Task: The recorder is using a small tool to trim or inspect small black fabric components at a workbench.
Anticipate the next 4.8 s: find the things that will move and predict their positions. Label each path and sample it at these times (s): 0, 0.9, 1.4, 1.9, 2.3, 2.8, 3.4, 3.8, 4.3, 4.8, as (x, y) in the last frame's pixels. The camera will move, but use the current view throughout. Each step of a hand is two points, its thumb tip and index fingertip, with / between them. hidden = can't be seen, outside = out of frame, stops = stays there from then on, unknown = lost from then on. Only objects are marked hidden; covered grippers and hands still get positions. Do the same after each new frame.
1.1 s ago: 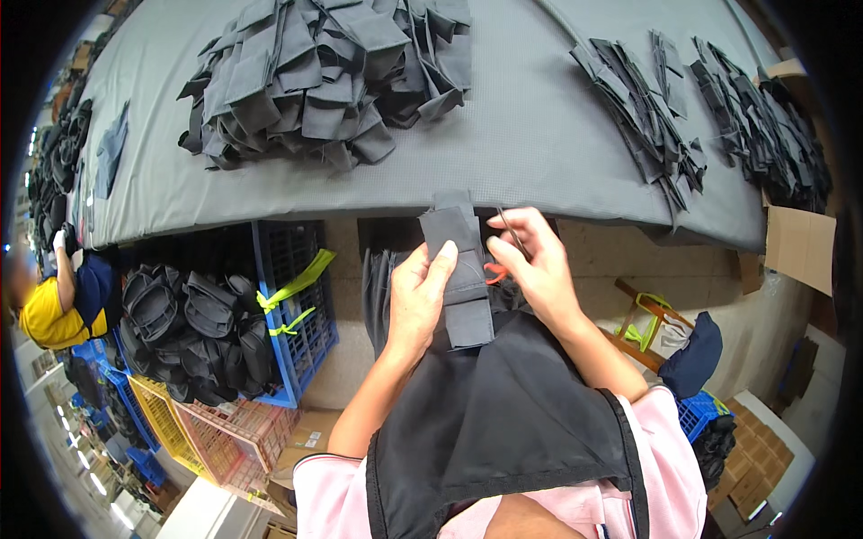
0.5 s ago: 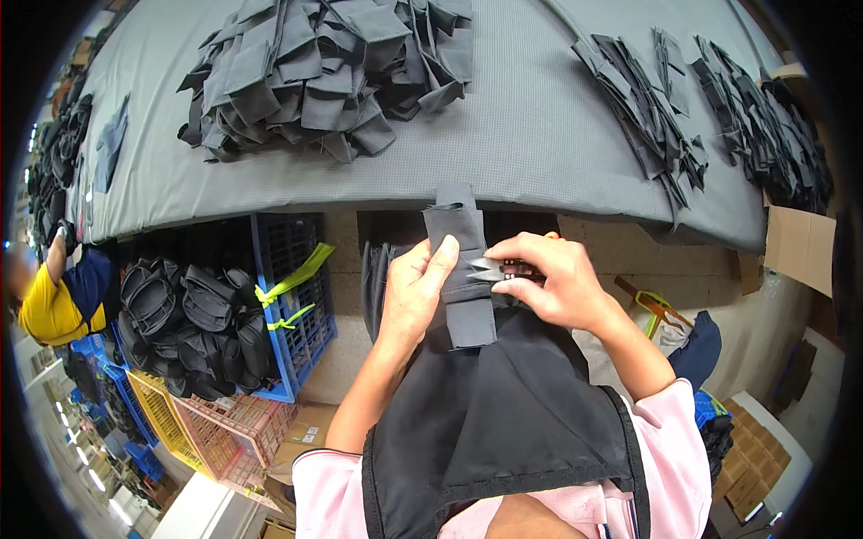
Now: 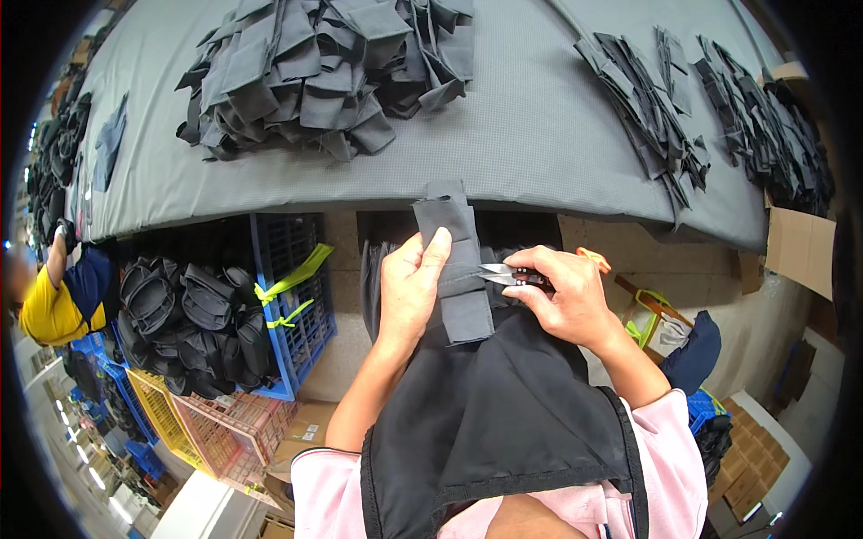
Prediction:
dark gray fabric strip: (457, 264) (466, 266) (470, 266) (485, 246) (474, 215) (455, 194) (466, 199) (470, 196) (410, 180) (259, 23)
thread snips with orange loop: (515, 276) (503, 291) (506, 286) (522, 281) (534, 293) (545, 264) (537, 275) (538, 273) (627, 195) (667, 156)
left hand: (441, 229)/(443, 261) (458, 235)/(456, 263) (460, 235)/(452, 266) (474, 216)/(489, 224) (464, 175)/(452, 209) (444, 168)/(454, 161) (435, 163)/(450, 164) (440, 163)/(456, 173) (431, 140)/(435, 150) (187, 67)/(169, 49)
right hand: (509, 290)/(516, 265) (497, 302)/(509, 281) (494, 294)/(510, 282) (499, 294)/(504, 266) (504, 307)/(529, 306) (520, 281)/(536, 242) (511, 286)/(533, 256) (521, 285)/(538, 261) (622, 164)/(620, 161) (644, 117)/(665, 107)

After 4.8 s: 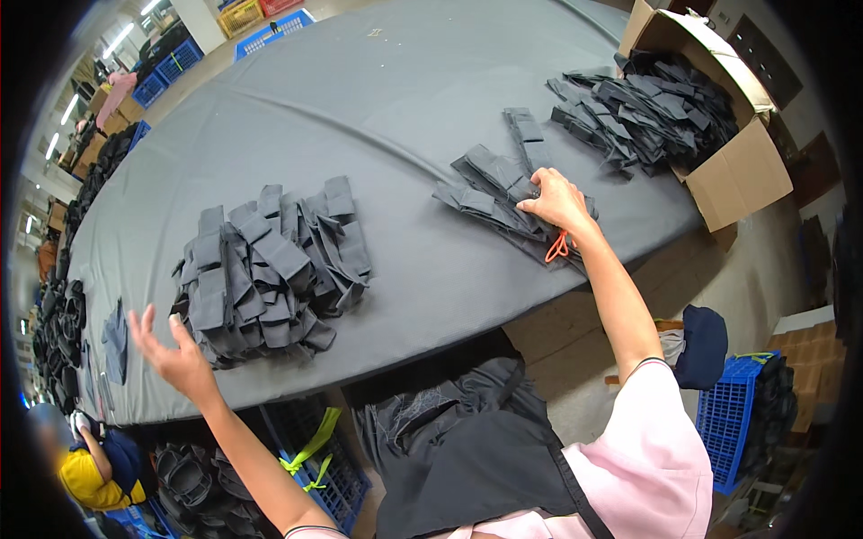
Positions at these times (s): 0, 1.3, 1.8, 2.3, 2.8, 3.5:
thread snips with orange loop: (556, 226) (448, 341) (450, 344) (444, 349) (433, 383) (437, 392)
dark gray fabric strip: (526, 193) (416, 308) (426, 354) (418, 386) (412, 414) (416, 421)
left hand: (177, 317)/(159, 303) (425, 340)/(401, 304) (421, 365)/(413, 344) (390, 362)/(403, 369) (378, 367)/(407, 384) (389, 371)/(416, 390)
right hand: (519, 209)/(536, 184) (426, 338)/(429, 312) (448, 341)/(430, 322) (444, 373)/(432, 365) (451, 384)/(427, 368) (453, 394)/(431, 382)

